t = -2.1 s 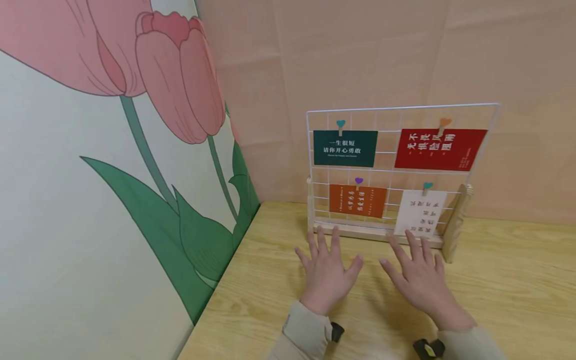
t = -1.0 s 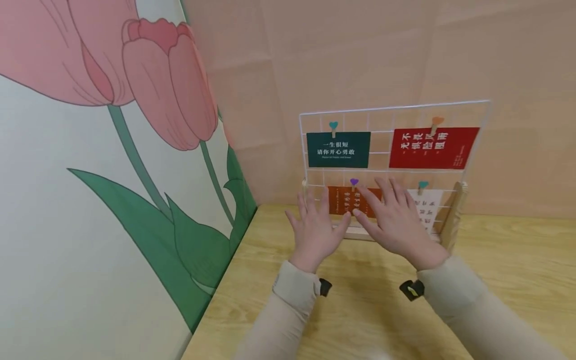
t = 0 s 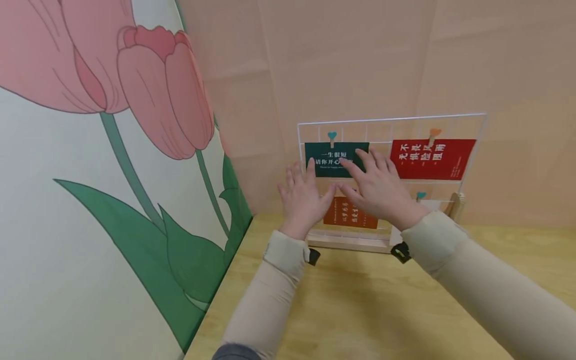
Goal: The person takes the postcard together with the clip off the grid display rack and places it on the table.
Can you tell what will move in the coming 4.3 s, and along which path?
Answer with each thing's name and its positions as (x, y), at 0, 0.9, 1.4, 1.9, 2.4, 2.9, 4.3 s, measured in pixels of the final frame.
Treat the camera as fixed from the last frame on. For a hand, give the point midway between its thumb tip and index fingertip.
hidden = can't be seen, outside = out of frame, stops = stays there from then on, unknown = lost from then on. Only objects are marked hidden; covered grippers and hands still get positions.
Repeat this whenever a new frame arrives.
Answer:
dark green postcard: (337, 159) (337, 159) (332, 160) (333, 162) (336, 161) (337, 162) (332, 177)
teal heart clip: (332, 139) (332, 139) (331, 139) (331, 138) (331, 140) (333, 141) (353, 153)
left hand: (335, 170) (327, 164) (323, 164) (321, 166) (320, 165) (320, 165) (314, 180)
right hand: (351, 173) (340, 139) (338, 138) (340, 139) (341, 139) (343, 138) (365, 149)

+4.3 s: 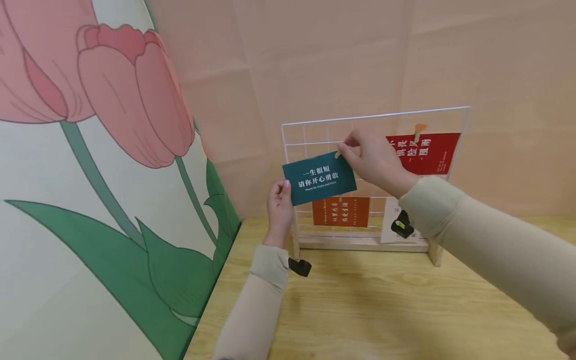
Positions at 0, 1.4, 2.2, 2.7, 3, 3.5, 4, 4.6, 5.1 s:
dark green postcard: (320, 178) (334, 211) (331, 251) (335, 290) (335, 303) (332, 321) (330, 330) (336, 335) (339, 337)
teal heart clip: (339, 152) (358, 189) (374, 226) (384, 265) (390, 285) (400, 316) hidden hidden hidden
left hand: (301, 181) (313, 207) (312, 238) (320, 264) (322, 275) (323, 288) (323, 297) (329, 307) (334, 311)
right hand: (352, 147) (371, 186) (384, 227) (393, 264) (399, 284) (411, 317) (417, 332) stops

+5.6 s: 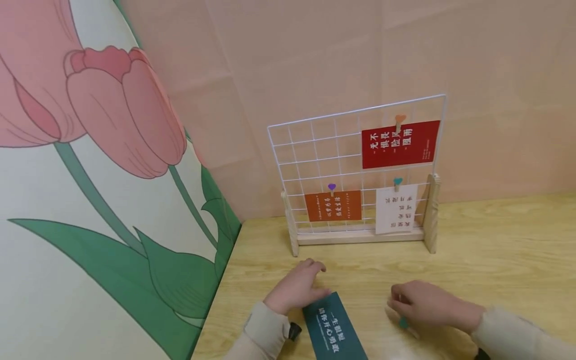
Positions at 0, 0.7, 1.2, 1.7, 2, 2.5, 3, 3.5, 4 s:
left hand: (339, 282) (348, 229) (355, 215) (361, 203) (363, 198) (374, 186) (383, 179) (392, 172) (399, 172)
right hand: (402, 306) (379, 241) (384, 216) (394, 187) (401, 169) (406, 148) (412, 131) (404, 132) (410, 121)

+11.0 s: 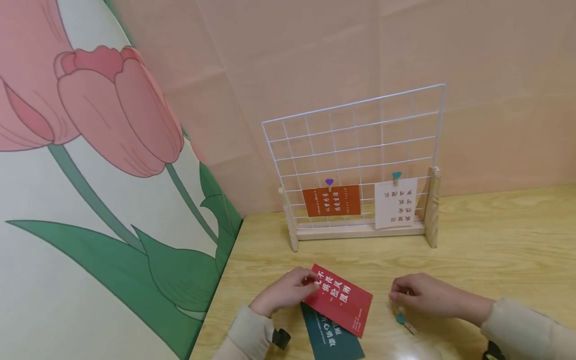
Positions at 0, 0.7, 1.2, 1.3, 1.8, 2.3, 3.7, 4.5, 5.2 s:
left hand: (330, 283) (330, 290) (326, 273) (325, 262) (329, 236) (329, 229) (328, 212) (326, 206) (326, 205)
right hand: (404, 300) (404, 305) (399, 292) (393, 285) (371, 254) (360, 237) (344, 208) (339, 190) (336, 182)

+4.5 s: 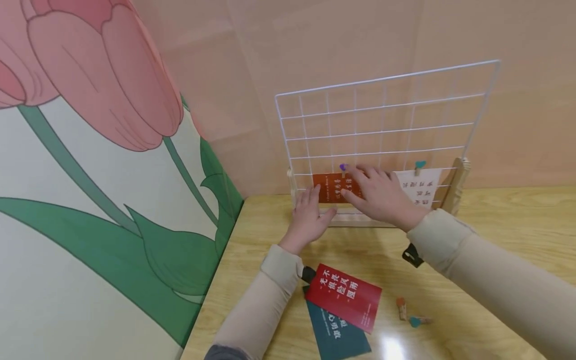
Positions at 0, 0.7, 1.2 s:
right hand: (356, 179) (352, 170) (353, 164)

